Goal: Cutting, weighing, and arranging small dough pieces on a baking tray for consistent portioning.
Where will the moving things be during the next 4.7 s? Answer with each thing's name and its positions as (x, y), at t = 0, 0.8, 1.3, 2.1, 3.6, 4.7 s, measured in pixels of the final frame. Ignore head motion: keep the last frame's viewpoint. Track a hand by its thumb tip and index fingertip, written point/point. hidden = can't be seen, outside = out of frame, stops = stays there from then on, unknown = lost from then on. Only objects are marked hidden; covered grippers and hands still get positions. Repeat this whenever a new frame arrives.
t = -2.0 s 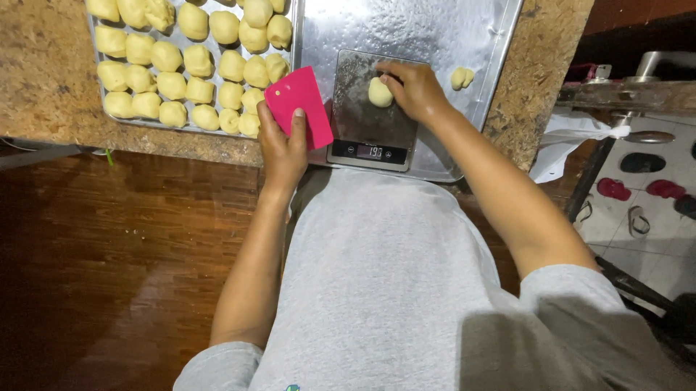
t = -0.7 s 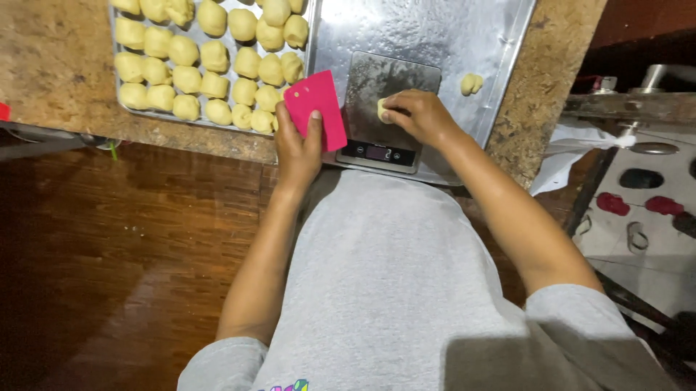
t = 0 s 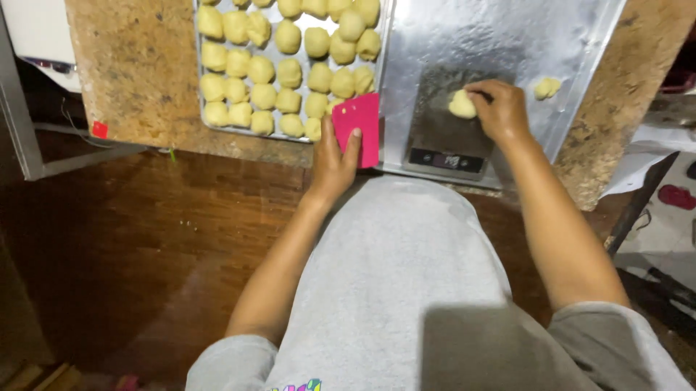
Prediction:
pink plastic dough scraper: (357, 128) (285, 94) (286, 85) (273, 77) (152, 47) outside
small yellow dough ball: (463, 104) (450, 119) (462, 118) (462, 114) (273, 45) (273, 45)
left hand: (356, 130)/(344, 119) (282, 96)/(277, 84) (284, 86)/(281, 75) (272, 79)/(265, 71) (146, 49)/(130, 39) outside
right hand: (470, 94)/(466, 88) (459, 140)/(446, 104) (456, 126)/(464, 113) (466, 113)/(468, 94) (274, 53)/outside outside

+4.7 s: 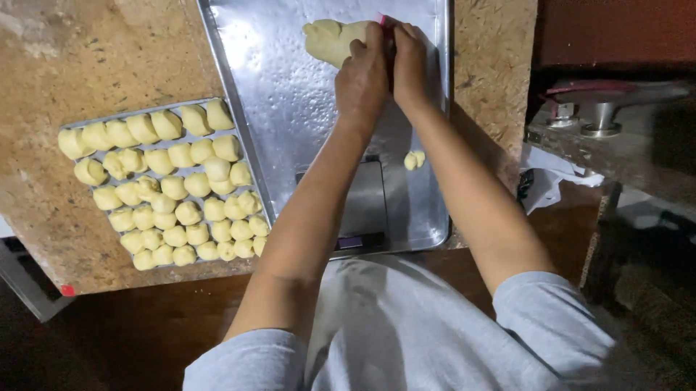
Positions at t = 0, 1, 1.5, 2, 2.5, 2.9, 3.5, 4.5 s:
pink plastic dough scraper: (386, 24) (223, 228) (291, 261) (336, 222) (308, 234) (237, 271) (322, 245) (277, 262)
small yellow dough ball: hidden (316, 231) (322, 251) (317, 239) (315, 237) stops
left hand: (382, 46)/(375, 39) (229, 235)/(197, 229) (292, 269)/(281, 259) (333, 242)/(333, 233) (305, 245)/(297, 222) (235, 280)/(225, 270) (319, 253)/(314, 240) (275, 270)/(268, 259)
right hand: (387, 31)/(379, 41) (317, 226)/(310, 198) (383, 241)/(378, 227) (357, 229)/(347, 209) (394, 200)/(403, 195) (381, 191)/(388, 172) (342, 217)/(331, 200) (400, 180)/(406, 172)

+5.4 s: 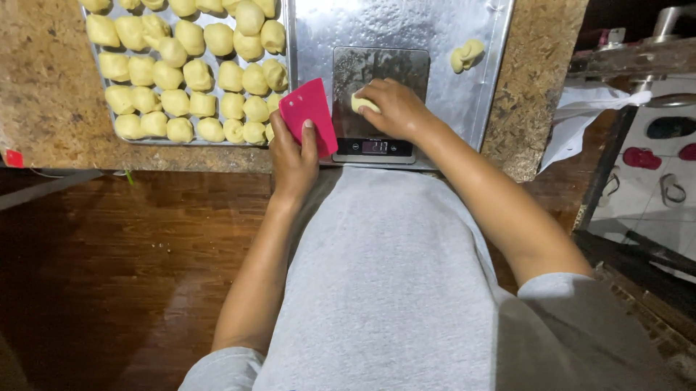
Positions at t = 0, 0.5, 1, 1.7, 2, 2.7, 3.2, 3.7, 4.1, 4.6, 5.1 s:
small yellow dough ball: (364, 103) (373, 97) (378, 103) (375, 93) (363, 109) (364, 106) (377, 91) (381, 79) (368, 95) (385, 88) (383, 79)
right hand: (362, 110)/(359, 100) (380, 122)/(375, 87) (386, 112)/(374, 94) (389, 87)/(374, 79) (370, 111)/(361, 106) (371, 121)/(373, 90) (381, 90)/(377, 83) (393, 70)/(381, 57) (380, 111)/(361, 87) (391, 102)/(385, 81) (390, 71)/(386, 58)

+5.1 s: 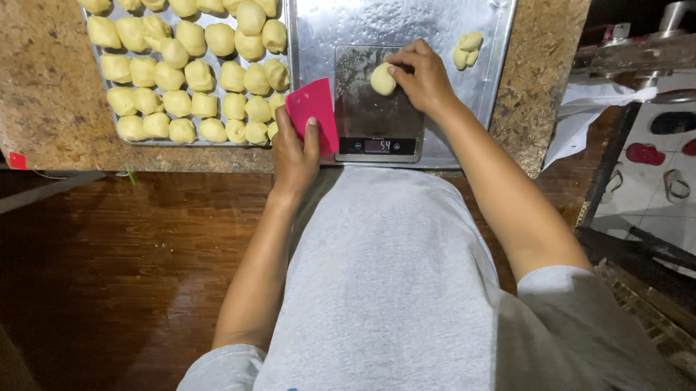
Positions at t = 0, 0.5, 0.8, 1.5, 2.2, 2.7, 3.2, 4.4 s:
pink plastic dough scraper: (311, 116) (315, 113) (314, 118) (202, 124) (51, 69) (37, 57) (39, 60) outside
small yellow dough ball: (384, 79) (374, 96) (365, 105) (335, 84) (205, 61) (198, 73) (204, 90) (216, 93)
left hand: (311, 119)/(301, 112) (316, 117)/(306, 107) (315, 122)/(303, 110) (200, 126)/(185, 111) (50, 79)/(24, 62) (37, 63)/(12, 49) (42, 68)/(15, 53) outside
right hand: (391, 70)/(387, 58) (375, 103)/(367, 82) (359, 120)/(359, 96) (321, 100)/(326, 74) (189, 82)/(184, 49) (173, 84)/(173, 56) (189, 101)/(180, 77) outside

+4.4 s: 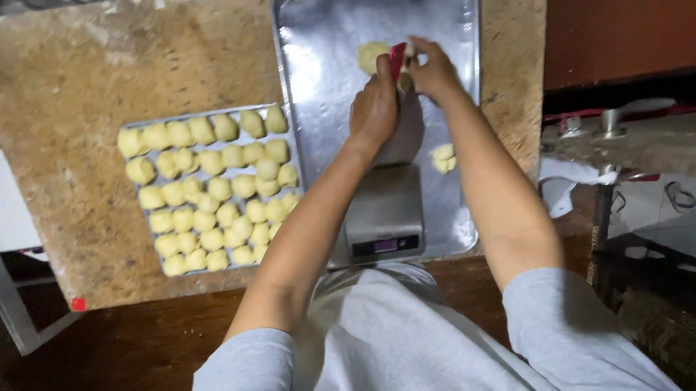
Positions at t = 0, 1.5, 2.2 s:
pink plastic dough scraper: (397, 61) (318, 226) (394, 210)
oblong yellow dough piece: (406, 76) (386, 213) (375, 213)
left hand: (396, 91)/(387, 68) (324, 233)/(301, 225) (389, 233)/(388, 215)
right hand: (409, 54)/(411, 37) (399, 208)/(408, 173) (413, 225)/(400, 213)

